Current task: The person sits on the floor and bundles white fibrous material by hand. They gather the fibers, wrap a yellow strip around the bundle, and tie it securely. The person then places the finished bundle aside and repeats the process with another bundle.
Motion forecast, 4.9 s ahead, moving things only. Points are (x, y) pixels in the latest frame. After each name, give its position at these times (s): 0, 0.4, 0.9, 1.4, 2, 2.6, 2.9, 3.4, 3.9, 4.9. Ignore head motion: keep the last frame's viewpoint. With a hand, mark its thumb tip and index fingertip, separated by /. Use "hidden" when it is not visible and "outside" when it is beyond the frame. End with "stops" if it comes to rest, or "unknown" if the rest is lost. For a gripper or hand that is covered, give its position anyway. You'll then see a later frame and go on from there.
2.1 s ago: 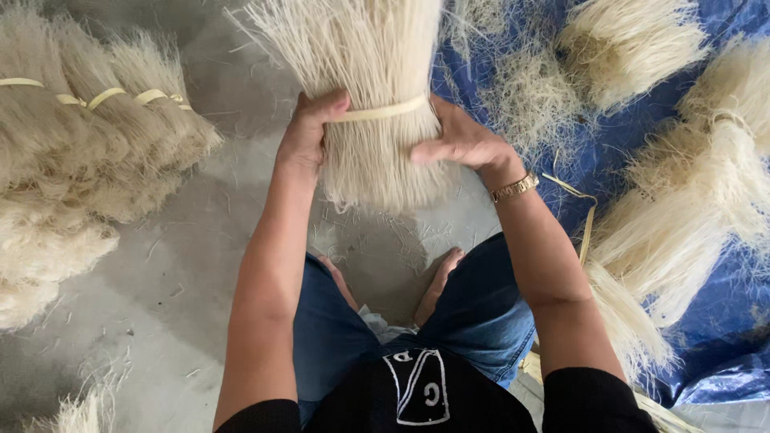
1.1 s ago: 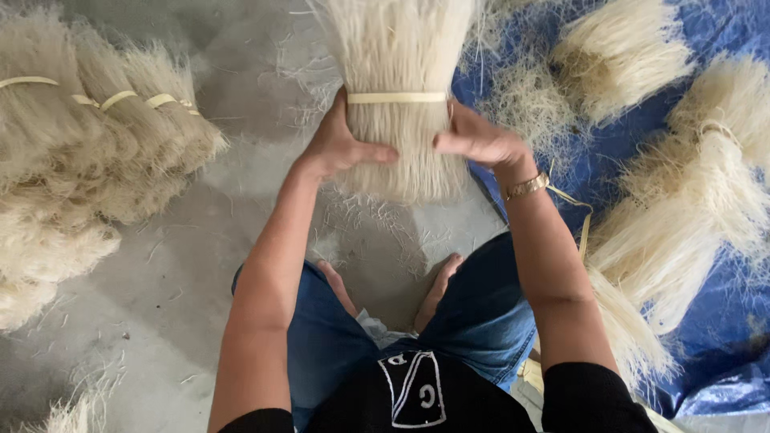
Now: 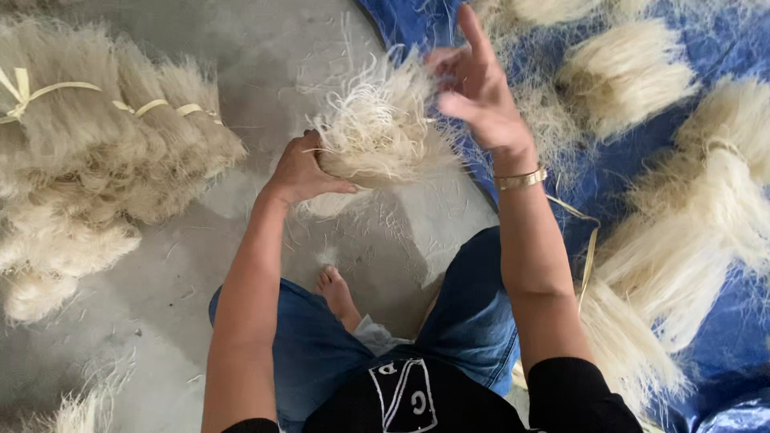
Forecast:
tied bundle of white fibers: (379, 130) (364, 145) (363, 135) (226, 135) outside outside (233, 130) stops
left hand: (358, 194)/(343, 153) (347, 161)/(369, 123) (349, 139)/(356, 120) (252, 154)/(238, 130) outside outside (118, 157)/(125, 165) (200, 143)/(202, 130) unknown
right hand: (445, 102)/(454, 29) (490, 111)/(470, 51) (499, 99)/(500, 81) (368, 147)/(349, 99) outside (10, 128)/(55, 132) (168, 134)/(190, 127) (364, 181)/(365, 159) (537, 229)/(556, 214) (504, 330)/(500, 314)

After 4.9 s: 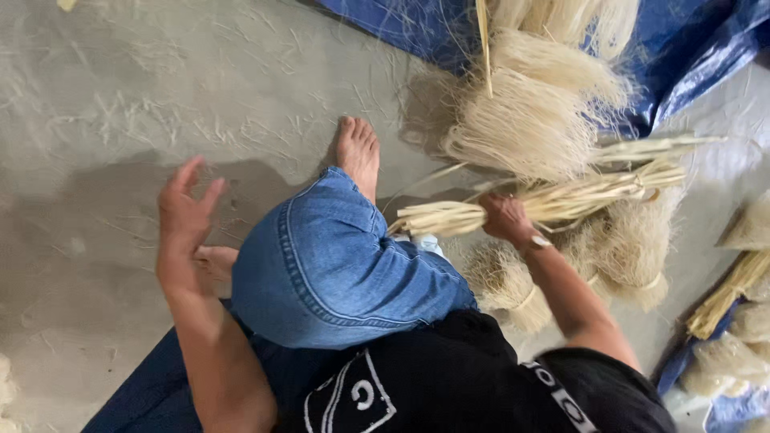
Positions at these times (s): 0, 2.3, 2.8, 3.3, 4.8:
bunch of yellow strips: (535, 202) (460, 209) (474, 222) (474, 222) (382, 180)
right hand: (486, 222)/(477, 207) (441, 218)/(454, 206) unknown

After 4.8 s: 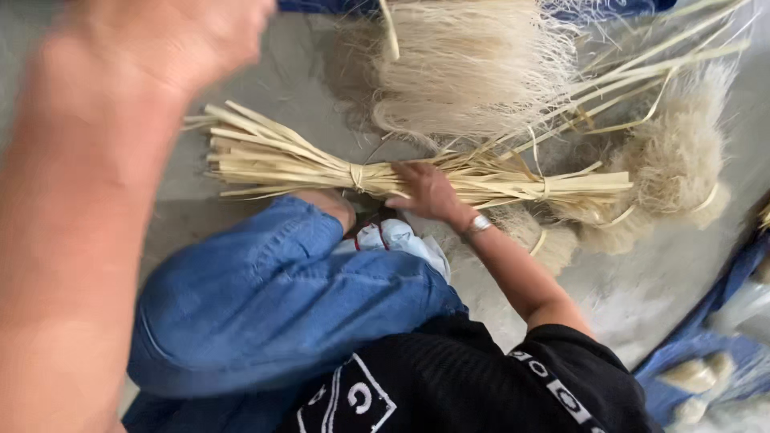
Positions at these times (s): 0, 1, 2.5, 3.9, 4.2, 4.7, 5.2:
bunch of yellow strips: (403, 178) (474, 239) stops
loose sheaf of white fibers: (472, 66) (466, 78) (522, 179) (433, 128) (334, 117) (327, 128) (327, 128)
thin yellow strip: hidden hidden hidden (676, 116) (611, 70) (605, 126) (600, 183)
right hand: (394, 204)/(395, 172) (427, 161)/(436, 157) (525, 237)/(511, 201) (481, 87)/(450, 81) (352, 89)/(356, 78) unknown

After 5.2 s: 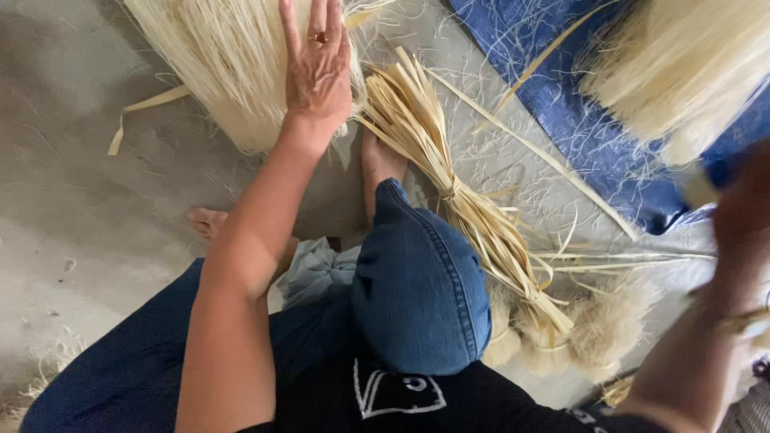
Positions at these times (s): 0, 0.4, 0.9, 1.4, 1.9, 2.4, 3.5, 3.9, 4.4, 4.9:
bunch of yellow strips: (455, 195) (440, 182) (422, 142) stops
loose sheaf of white fibers: (247, 60) (247, 60) (247, 60) (273, 43) (263, 58) (266, 73) (257, 42) (248, 85) outside (290, 1)
thin yellow strip: (590, 124) (580, 184) stops
left hand: (343, 77)/(353, 22) (348, 69)/(355, 29) (342, 53)/(308, 1) (307, 82)/(252, 11) (213, 89)/(174, 53) (244, 173)/(252, 174) (211, 66)/(221, 48) (211, 121)/(211, 81) (47, 19)/(176, 43) (216, 66)/(207, 66)

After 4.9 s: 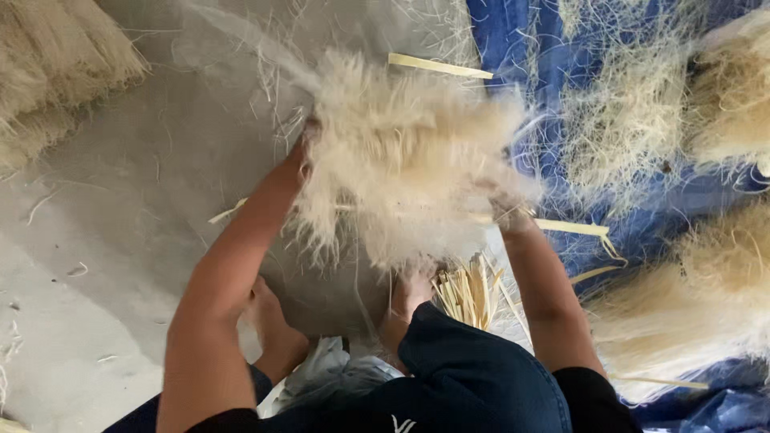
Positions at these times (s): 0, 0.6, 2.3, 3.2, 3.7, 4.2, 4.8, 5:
long wide yellow strip: (481, 218) (481, 218) (481, 218) (481, 218) (308, 198) (311, 190) (298, 192) (306, 192)
loose sheaf of white fibers: (409, 156) (424, 194) (381, 202) (395, 204) (381, 207) (387, 203) (386, 211) (387, 216)
left hand: (325, 169)/(315, 162) (353, 237)/(351, 153) (382, 216)/(307, 191) (415, 218)/(324, 199) (292, 226)/(296, 237) (338, 224)/(333, 203) (335, 213)/(327, 213) (346, 220)/(355, 199)
right hand: (480, 172)/(494, 175) (485, 244)/(462, 250) (431, 213)/(426, 198) (437, 240)/(441, 219) (381, 253)/(419, 188) (379, 253)/(419, 188) (386, 251)/(424, 193) (400, 251)/(432, 196)

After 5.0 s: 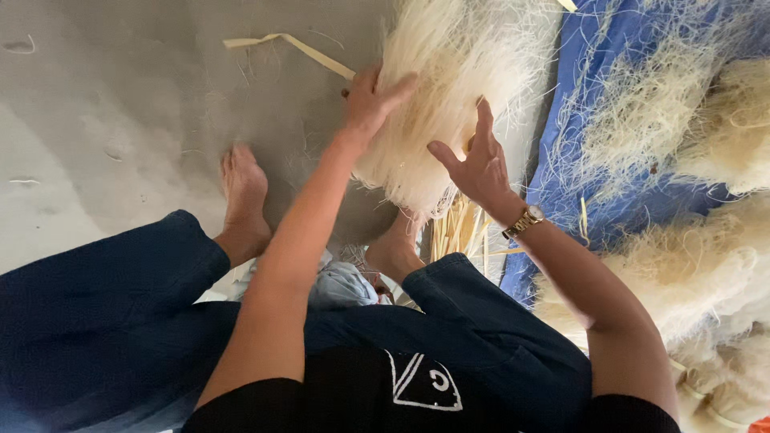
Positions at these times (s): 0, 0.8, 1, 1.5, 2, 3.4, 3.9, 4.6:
long wide yellow strip: (334, 65) (339, 66) (339, 65) (330, 60) (322, 47) (449, 98) (426, 100) (431, 79)
loose sheaf of white fibers: (443, 102) (448, 102) (453, 104) (449, 104) (448, 97) (441, 112) (436, 117) (432, 146)
left hand: (415, 80)/(411, 74) (440, 98)/(398, 65) (424, 89)/(400, 69) (400, 76)/(383, 67) (344, 63)/(350, 70) (459, 59)/(451, 78) (455, 54)/(443, 81) (456, 88)/(437, 114)
right hand: (433, 152)/(483, 106) (421, 156)/(481, 83) (423, 156)/(473, 87) (425, 150)/(477, 94) (428, 148)/(476, 93) (437, 153)/(430, 159) (436, 90)/(434, 85) (435, 106)/(444, 94)

